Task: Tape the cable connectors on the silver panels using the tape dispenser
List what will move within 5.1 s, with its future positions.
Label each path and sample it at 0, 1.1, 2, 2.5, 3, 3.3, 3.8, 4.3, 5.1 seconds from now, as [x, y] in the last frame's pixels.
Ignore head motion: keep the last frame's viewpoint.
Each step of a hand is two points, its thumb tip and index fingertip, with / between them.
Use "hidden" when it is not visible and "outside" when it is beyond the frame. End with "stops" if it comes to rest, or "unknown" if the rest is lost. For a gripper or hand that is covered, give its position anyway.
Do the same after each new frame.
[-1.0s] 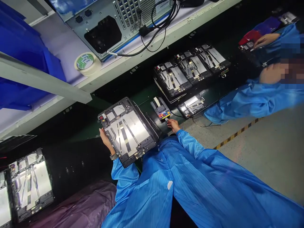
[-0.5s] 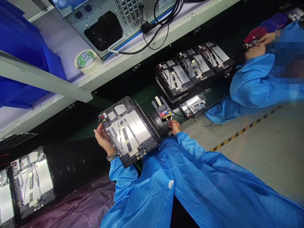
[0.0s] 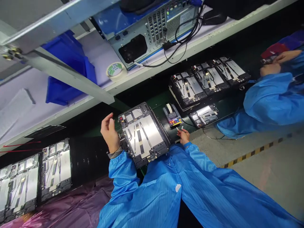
small white tape strip: [182, 128] [133, 89] [131, 89] [137, 79] [127, 100] [129, 95] [124, 96] [137, 86] [116, 109]
small white tape strip: hidden [138, 99] [137, 101] [140, 94] [142, 113] [143, 114] [143, 114] [143, 114] hidden
left hand: [112, 119]/[112, 115] [144, 113]/[142, 105] [141, 115]/[142, 108] [142, 114]/[142, 107] [141, 115]/[141, 107] [141, 114]/[141, 107] [141, 115]/[142, 107] [141, 115]/[141, 108] [115, 107]/[116, 99]
right hand: [178, 128]/[182, 129] [145, 112]/[135, 92] [144, 112]/[134, 92] [143, 102]/[138, 85] [143, 113]/[132, 105] [144, 114]/[131, 100] [143, 115]/[128, 98] [141, 106]/[138, 87] [133, 125]/[121, 112]

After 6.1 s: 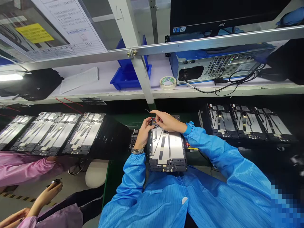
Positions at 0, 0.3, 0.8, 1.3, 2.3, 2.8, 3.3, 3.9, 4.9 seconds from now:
small white tape strip: [147, 111] [156, 116] [148, 112] [156, 116] [162, 113] [148, 111] [148, 111] [155, 120] [156, 121]
left hand: [154, 126]/[152, 118] [154, 126]/[153, 118] [154, 125]/[152, 118] [155, 125]/[153, 117] [155, 126]/[155, 120] [155, 125]/[154, 119] [155, 124]/[155, 119] [155, 125]/[154, 119] [155, 125]/[157, 123]
right hand: [159, 122]/[149, 113] [161, 128]/[155, 119] [158, 123]/[151, 114] [162, 128]/[156, 120] [164, 127]/[162, 116] [158, 122]/[149, 114] [159, 122]/[150, 114] [162, 131]/[156, 124] [164, 128]/[157, 126]

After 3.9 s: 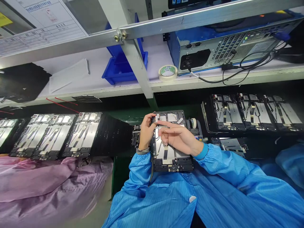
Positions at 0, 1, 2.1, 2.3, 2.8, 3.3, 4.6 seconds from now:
silver panel with black frame: [172, 146] [172, 146] [172, 146] [172, 142] [148, 141] [137, 138] [145, 140]
small white tape strip: [180, 120] [180, 120] [180, 120] [181, 121] [158, 121] hidden hidden
left hand: [156, 122]/[155, 116] [157, 123]/[158, 120] [159, 121]/[158, 119] [154, 126]/[150, 116] [131, 149]/[125, 139] [133, 139]/[129, 136] [161, 117]/[162, 112]
right hand: [165, 131]/[157, 124] [167, 126]/[159, 125] [188, 119]/[182, 112] [187, 137]/[186, 124] [177, 154]/[175, 130] [203, 153]/[202, 153] [194, 144]/[198, 148]

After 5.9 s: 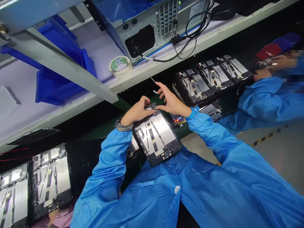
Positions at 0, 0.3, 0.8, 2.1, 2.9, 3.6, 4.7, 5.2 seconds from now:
small white tape strip: [155, 92] [153, 96] [154, 113] hidden hidden [150, 115] stops
small white tape strip: [153, 80] [150, 78] [141, 94] [114, 109] [118, 103] [130, 122] [132, 125] hidden
left hand: [154, 111]/[150, 103] [154, 112]/[151, 104] [154, 112]/[152, 105] [132, 124]/[127, 114] [135, 122]/[133, 114] [135, 124]/[130, 117] [134, 124]/[135, 121] [134, 124]/[136, 120]
right hand: [154, 107]/[155, 81] [157, 103]/[151, 81] [155, 111]/[145, 97] [136, 122]/[118, 109] [133, 123]/[122, 106] [142, 125]/[134, 125] [143, 124]/[135, 128] [145, 128]/[136, 127]

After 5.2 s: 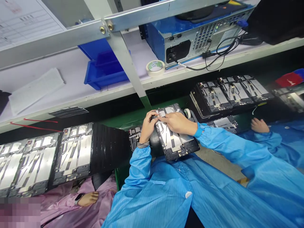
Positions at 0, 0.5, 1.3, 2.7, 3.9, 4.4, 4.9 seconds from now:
silver panel with black frame: [177, 134] [175, 130] [132, 143] [149, 144] stops
small white tape strip: [177, 111] [177, 111] [134, 129] hidden hidden hidden hidden
small white tape strip: hidden hidden hidden [192, 132] [193, 92] [189, 91] [183, 90]
small white tape strip: hidden hidden hidden hidden [188, 97] [183, 97] [178, 99]
left hand: [157, 118]/[158, 115] [155, 118]/[149, 111] [123, 150]/[119, 146] [132, 136]/[130, 134] [177, 115]/[180, 113] [179, 111]/[179, 108] [175, 112]/[174, 105]
right hand: [166, 123]/[158, 121] [193, 122]/[189, 117] [206, 127]/[202, 120] [193, 132]/[194, 133] [186, 105]/[193, 95] [183, 102]/[187, 92] [177, 111]/[182, 92]

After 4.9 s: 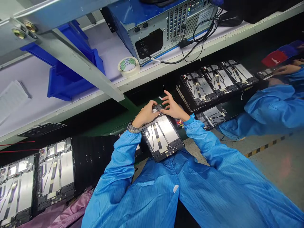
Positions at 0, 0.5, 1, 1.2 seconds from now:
small white tape strip: [164, 88] [163, 88] [151, 93] [151, 94]
small white tape strip: [160, 98] [164, 105] [160, 113] [160, 114]
right hand: [160, 112]/[163, 90] [164, 105]/[163, 91] [160, 114]/[150, 97] [159, 113]/[151, 97]

